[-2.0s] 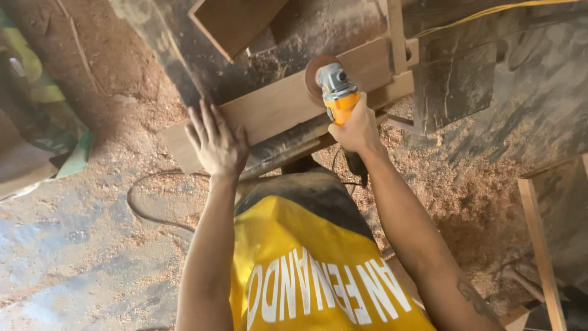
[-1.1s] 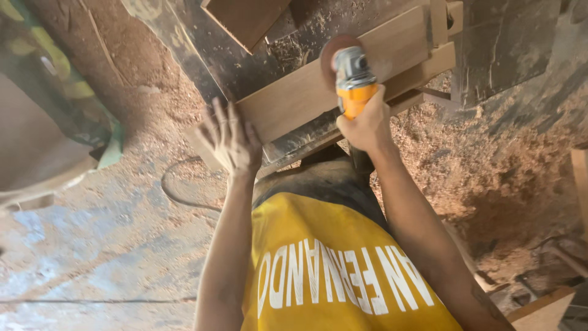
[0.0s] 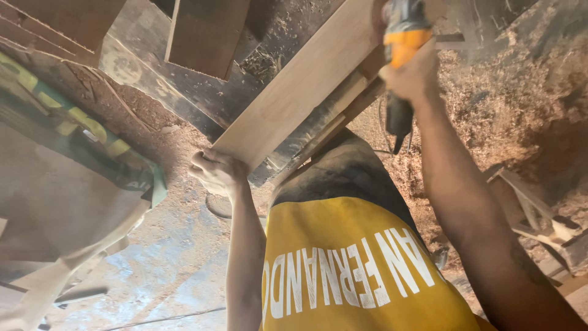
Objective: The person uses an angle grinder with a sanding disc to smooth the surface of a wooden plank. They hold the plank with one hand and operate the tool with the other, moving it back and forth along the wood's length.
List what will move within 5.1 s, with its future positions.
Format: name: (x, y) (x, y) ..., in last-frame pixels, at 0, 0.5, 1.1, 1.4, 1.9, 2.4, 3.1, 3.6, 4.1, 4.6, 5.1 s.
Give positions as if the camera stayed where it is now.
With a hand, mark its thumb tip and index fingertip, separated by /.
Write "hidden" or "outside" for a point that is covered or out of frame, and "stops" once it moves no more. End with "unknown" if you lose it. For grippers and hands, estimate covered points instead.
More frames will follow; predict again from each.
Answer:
orange angle grinder with sanding disc: (406, 46) (377, 74) (339, 105) (370, 76) (355, 93) (396, 61) (385, 45) (353, 74) (274, 139) (353, 90) (418, 16)
long light wooden plank: (302, 78) (296, 73) (296, 70) (289, 72) (293, 75) (300, 79) (303, 82) (297, 83) (289, 69) (277, 82) (282, 81)
left hand: (201, 149)/(200, 156) (198, 149)/(198, 154) (195, 152)/(196, 157) (191, 153)/(193, 159) (192, 156)/(192, 159) (197, 156)/(196, 160) (196, 158)/(197, 162) (180, 162)/(200, 167) (161, 175)/(197, 147) (189, 160)/(192, 149) (197, 161)/(185, 151)
right hand: (387, 69)/(422, 40) (366, 97)/(400, 57) (338, 126)/(359, 89) (362, 98)/(400, 60) (348, 116)/(379, 78) (384, 85)/(417, 47) (375, 74)/(408, 29) (348, 95)/(367, 58) (287, 158)/(283, 123) (345, 113)/(362, 76) (392, 46)/(422, 13)

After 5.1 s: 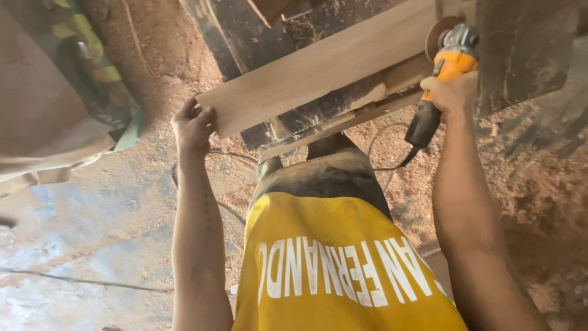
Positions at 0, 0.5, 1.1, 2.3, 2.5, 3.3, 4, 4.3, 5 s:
orange angle grinder with sanding disc: (451, 68) (302, 91) (231, 99) (501, 119) (479, 136) (454, 124) (365, 113) (289, 111) (304, 102)
long light wooden plank: (321, 70) (316, 61) (315, 58) (352, 75) (345, 74) (350, 36) (333, 16) (320, 24) (329, 14)
left hand: (211, 107)/(202, 92) (174, 131)/(213, 112) (187, 125)/(218, 105) (250, 142)/(241, 99) (242, 139)/(246, 97) (242, 85)/(235, 81) (229, 76)/(225, 77) (228, 81)/(222, 76) (226, 81)/(228, 70)
right hand: (422, 83)/(454, 69) (297, 109)/(316, 77) (233, 120)/(244, 78) (474, 119)/(500, 112) (459, 134)/(472, 128) (435, 141)/(443, 113) (345, 135)/(349, 101) (286, 136)/(292, 95) (298, 131)/(298, 94)

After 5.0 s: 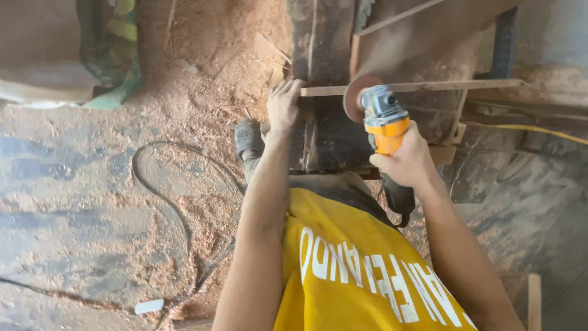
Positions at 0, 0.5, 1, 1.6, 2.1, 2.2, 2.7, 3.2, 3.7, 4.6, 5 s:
orange angle grinder with sanding disc: (388, 135) (480, 136) (513, 130) (406, 128) (340, 138) (344, 144) (492, 142) (520, 142) (363, 149) (500, 153) (528, 165)
long light wooden plank: (410, 87) (396, 98) (401, 99) (406, 96) (409, 96) (409, 97) (395, 102) (408, 97) (409, 99) (393, 113) (393, 117)
left hand: (294, 90)/(303, 83) (299, 93)/(299, 92) (301, 93)/(299, 93) (301, 97)/(301, 93) (296, 97)/(299, 89) (295, 98)/(300, 91) (301, 99)/(298, 96) (298, 105)/(303, 92) (308, 103)/(312, 92) (296, 106)/(304, 97) (295, 106)/(299, 99)
right hand: (372, 155)/(382, 128) (455, 146)/(468, 127) (488, 135)/(498, 126) (389, 147)/(412, 121) (334, 159)/(353, 127) (340, 163)/(358, 130) (469, 152)/(486, 133) (489, 153)/(512, 131) (356, 172)/(371, 138) (477, 165)/(488, 144) (504, 167)/(520, 153)

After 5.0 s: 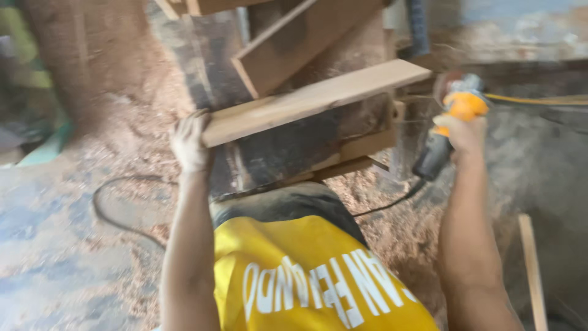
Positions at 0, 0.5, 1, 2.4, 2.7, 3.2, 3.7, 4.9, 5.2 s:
orange angle grinder with sanding disc: (460, 110) (326, 125) (246, 144) (429, 118) (410, 145) (421, 162) (420, 167) (349, 159) (311, 150)
long light wooden plank: (311, 101) (313, 69) (309, 70) (321, 81) (294, 93) (295, 109) (319, 85) (331, 74) (328, 74)
left hand: (205, 123)/(206, 115) (217, 117)/(209, 107) (223, 114)/(215, 108) (230, 147)/(223, 136) (209, 170)/(200, 160) (206, 186)/(195, 142) (202, 146)/(208, 121) (223, 110)/(224, 100) (224, 109)/(224, 101)
right hand: (438, 119)/(451, 99) (309, 144)/(331, 113) (242, 162)/(252, 126) (413, 119)/(424, 111) (395, 146)/(404, 138) (406, 162)/(419, 152) (404, 167)/(416, 157) (329, 179)/(335, 152) (299, 174)/(300, 139)

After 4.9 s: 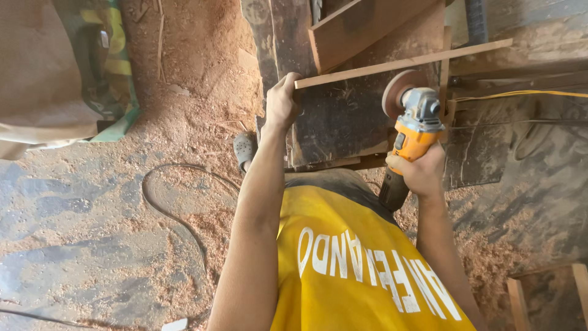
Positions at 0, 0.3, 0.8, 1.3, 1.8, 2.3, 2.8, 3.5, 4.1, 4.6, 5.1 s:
orange angle grinder with sanding disc: (414, 139) (382, 123) (359, 125) (432, 111) (508, 94) (492, 88) (407, 112) (347, 122) (449, 114) (548, 83) (458, 118)
long light wooden plank: (403, 63) (403, 62) (400, 66) (398, 74) (399, 74) (395, 74) (418, 67) (412, 68) (410, 70) (406, 70) (404, 66)
right hand: (391, 157)/(400, 131) (366, 146)/(372, 113) (350, 146)/(367, 113) (413, 130)/(430, 101) (484, 106)/(496, 90) (469, 99)/(490, 78) (389, 128)/(415, 102) (338, 140)/(356, 111) (429, 132)/(456, 100) (522, 90)/(531, 84) (435, 138)/(450, 103)

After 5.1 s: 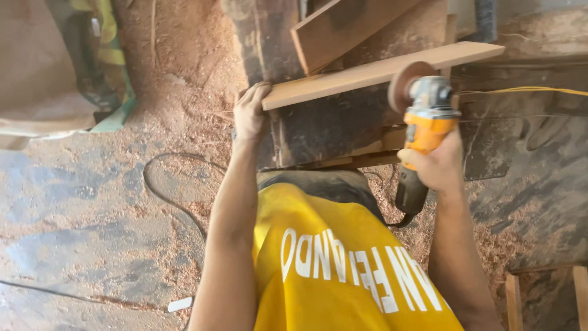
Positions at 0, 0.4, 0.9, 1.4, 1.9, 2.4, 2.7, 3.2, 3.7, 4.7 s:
orange angle grinder with sanding disc: (426, 131) (329, 139) (336, 141) (446, 124) (522, 116) (366, 117) (322, 116) (319, 127) (416, 110) (469, 141)
long light wooden plank: (379, 73) (375, 76) (368, 74) (360, 90) (370, 82) (381, 59) (374, 59) (376, 60) (367, 66) (345, 66)
left hand: (268, 95)/(271, 86) (274, 99)/(277, 85) (269, 98)/(274, 84) (261, 101)/(267, 94) (257, 103)/(265, 91) (275, 90)/(268, 89) (268, 90)/(266, 78) (266, 92)/(266, 80) (260, 97)/(260, 88) (248, 125)/(246, 114)
right hand: (403, 152)/(418, 116) (325, 165)/(339, 126) (335, 167)/(348, 126) (428, 144)/(436, 116) (491, 123)/(513, 100) (350, 132)/(375, 104) (310, 134)/(325, 104) (313, 143)/(329, 110) (395, 122)/(423, 100) (459, 135)/(463, 130)

